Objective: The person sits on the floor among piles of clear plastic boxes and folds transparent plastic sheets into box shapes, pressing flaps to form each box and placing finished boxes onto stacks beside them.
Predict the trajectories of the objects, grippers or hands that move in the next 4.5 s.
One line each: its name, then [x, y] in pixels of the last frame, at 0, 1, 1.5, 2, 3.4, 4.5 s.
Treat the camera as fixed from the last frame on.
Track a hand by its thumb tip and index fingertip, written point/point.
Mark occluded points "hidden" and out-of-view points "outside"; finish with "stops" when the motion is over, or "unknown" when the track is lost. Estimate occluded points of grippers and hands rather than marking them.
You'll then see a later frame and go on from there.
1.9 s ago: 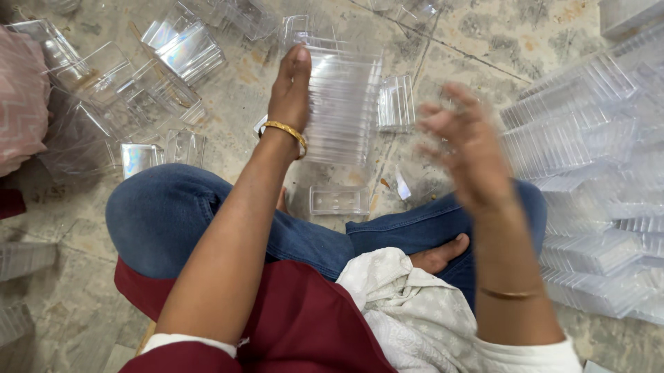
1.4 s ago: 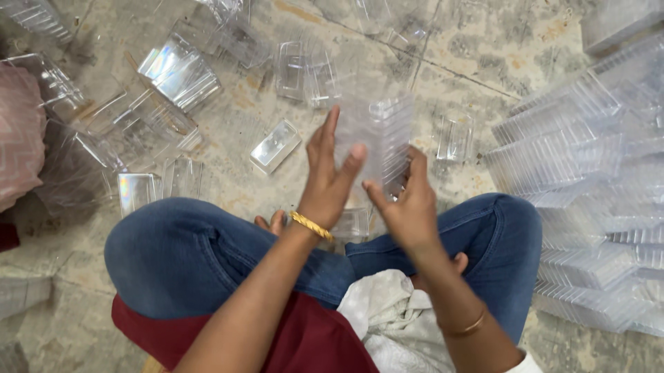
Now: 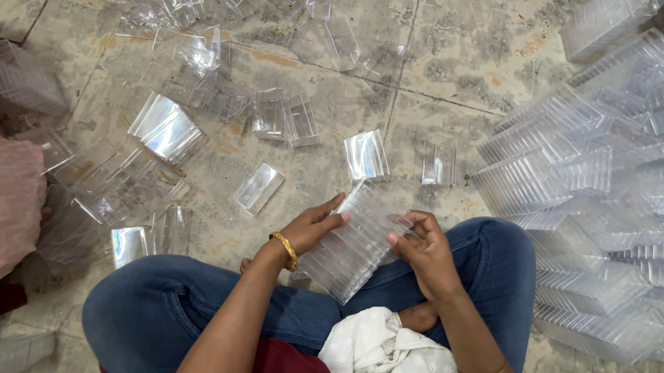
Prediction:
long stack of clear plastic boxes: [348, 243] [345, 258] [354, 249] [410, 234] [504, 169] hidden
left hand: [347, 217]/[341, 195] [345, 206]/[348, 192] [346, 201]/[354, 191] [333, 189]/[358, 189] [348, 196]/[352, 190] outside
right hand: [394, 240]/[403, 218] [428, 221]/[439, 204] [405, 244]/[406, 223] [411, 247]/[429, 219] [451, 124]/[449, 120] [406, 94]/[407, 88]

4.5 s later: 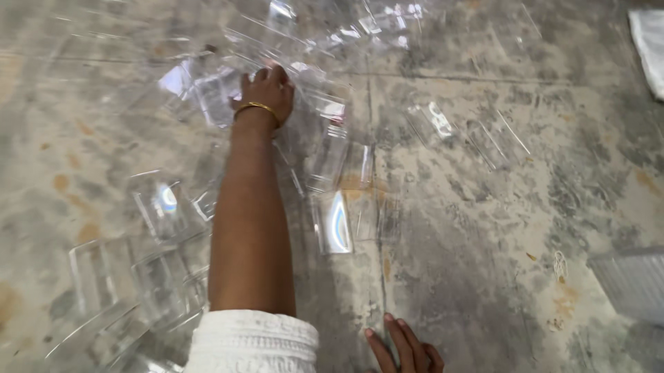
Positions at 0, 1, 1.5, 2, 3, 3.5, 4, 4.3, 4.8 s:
clear plastic box: [332, 221] [332, 221] [332, 221] [316, 227] hidden hidden hidden hidden hidden
clear plastic box: [330, 157] [330, 157] [330, 157] [292, 176] hidden hidden hidden hidden hidden
clear plastic box: hidden hidden hidden hidden [423, 297] [423, 297] outside outside hidden
left hand: [295, 85]/[287, 78] [235, 78]/[210, 50] [311, 125]/[317, 84] [337, 197]/[359, 151] [338, 263]/[361, 242] outside outside outside outside

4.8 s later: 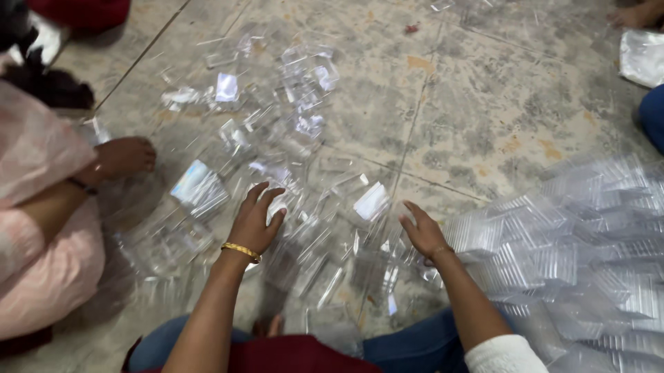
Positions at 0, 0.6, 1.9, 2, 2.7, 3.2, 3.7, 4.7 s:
short stack of clear plastic boxes: hidden hidden hidden hidden hidden hidden [327, 268] [338, 282]
clear plastic box: hidden [345, 337] [346, 346] [353, 340] [343, 344] [336, 347] stops
left hand: [282, 215]/[280, 195] [329, 277]/[328, 260] [293, 242]/[287, 230] [290, 242]/[287, 230] [265, 244]/[279, 231] [291, 238]/[308, 230] [294, 239]/[318, 236] [315, 250]/[331, 256]
right hand: [400, 219]/[406, 203] [391, 269]/[393, 252] [368, 331]/[364, 325] [376, 326]/[373, 318] [362, 332]/[359, 321] [351, 322]/[352, 300] [379, 312]/[388, 271] [348, 320]/[339, 310]

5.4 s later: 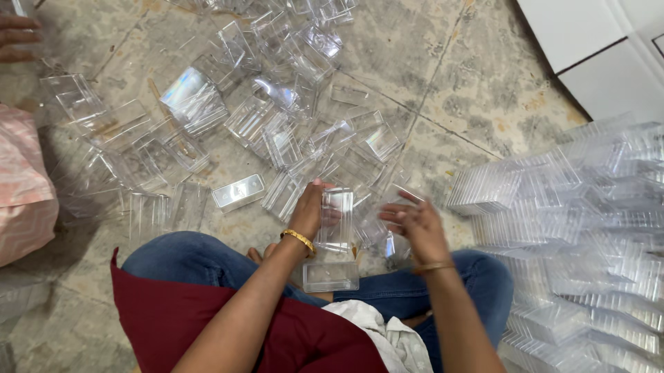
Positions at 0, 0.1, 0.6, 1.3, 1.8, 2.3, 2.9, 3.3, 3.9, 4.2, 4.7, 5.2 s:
short stack of clear plastic boxes: [335, 218] [338, 220] [343, 221] [332, 212] [333, 203] [337, 203] [343, 208] [326, 171] [303, 178] [321, 187] [375, 216] [397, 220]
left hand: [318, 180]/[333, 189] [318, 182]/[332, 189] [322, 181]/[339, 193] [308, 175]/[323, 182] [306, 170]/[329, 179] [313, 171]/[326, 178] [328, 177]/[334, 180] [290, 146]/[309, 147] [265, 149]/[279, 149] [296, 157]/[296, 166] [301, 153]/[301, 146] [319, 194]/[302, 165]
right hand: [404, 212]/[401, 196] [378, 218]/[379, 192] [379, 204]/[374, 192] [390, 226]/[401, 199] [375, 216]/[390, 179] [371, 234]/[377, 208] [349, 248]/[368, 196] [384, 218]/[409, 180] [374, 225]/[379, 211] [388, 219]/[389, 209] [376, 236]/[383, 215] [397, 237]/[402, 221]

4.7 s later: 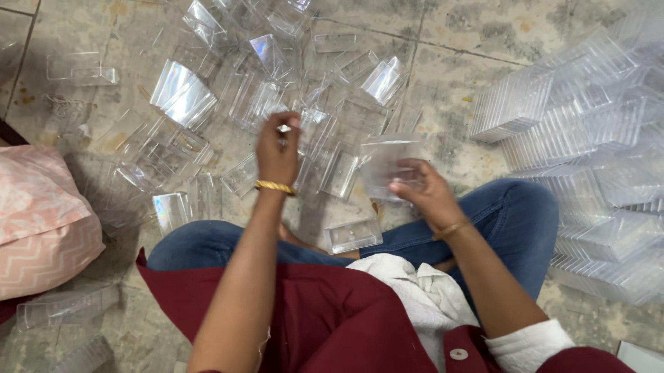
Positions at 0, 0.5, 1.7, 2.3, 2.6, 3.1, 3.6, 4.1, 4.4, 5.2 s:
short stack of clear plastic boxes: [390, 169] [418, 167] [294, 142] [320, 149] [297, 140] [292, 135] [331, 147] [337, 150] [333, 150] [357, 157]
left hand: [297, 123]/[297, 116] [329, 160]/[306, 135] [287, 137]/[267, 135] [311, 140]/[290, 136] [282, 130]/[267, 130] [276, 131]/[260, 131] [328, 140]/[305, 134] [330, 144]/[314, 138] [325, 142]/[296, 142] [333, 147]/[342, 146]
right hand: [395, 189]/[399, 165] [421, 185]/[425, 167] [361, 180]/[334, 159] [396, 148]/[400, 152] [368, 251]/[371, 219] [347, 179]/[337, 156] [388, 119]/[383, 117] [379, 133]/[370, 131] [405, 155]/[411, 111] [391, 186]/[378, 171]

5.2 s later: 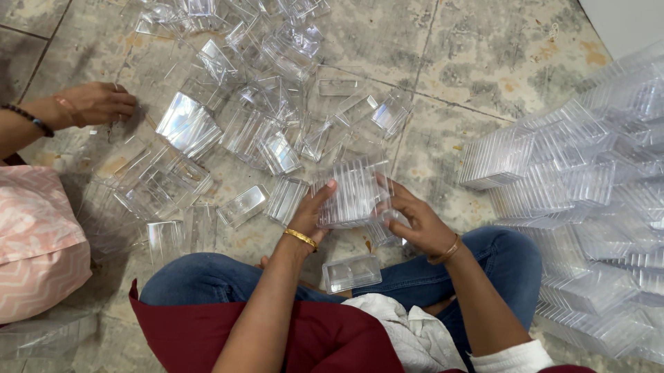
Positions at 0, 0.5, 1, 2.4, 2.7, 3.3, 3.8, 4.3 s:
short stack of clear plastic boxes: [353, 194] [353, 195] [388, 185] [421, 175] stops
clear plastic box: hidden hidden hidden [344, 218] [351, 183] [378, 187] [419, 171] hidden
left hand: [331, 183]/[338, 181] [343, 187]/[324, 176] [389, 187]/[359, 157] [330, 191]/[350, 199] [300, 167]/[337, 178] [305, 183]/[283, 166] [308, 173]/[302, 154] [350, 194]/[339, 160]
right hand: [384, 224]/[373, 209] [394, 203]/[392, 181] [418, 199]/[416, 178] [410, 207]/[424, 164] [379, 201]/[378, 197] [405, 199]/[398, 194] [423, 188]/[421, 171] [372, 211]/[370, 199]

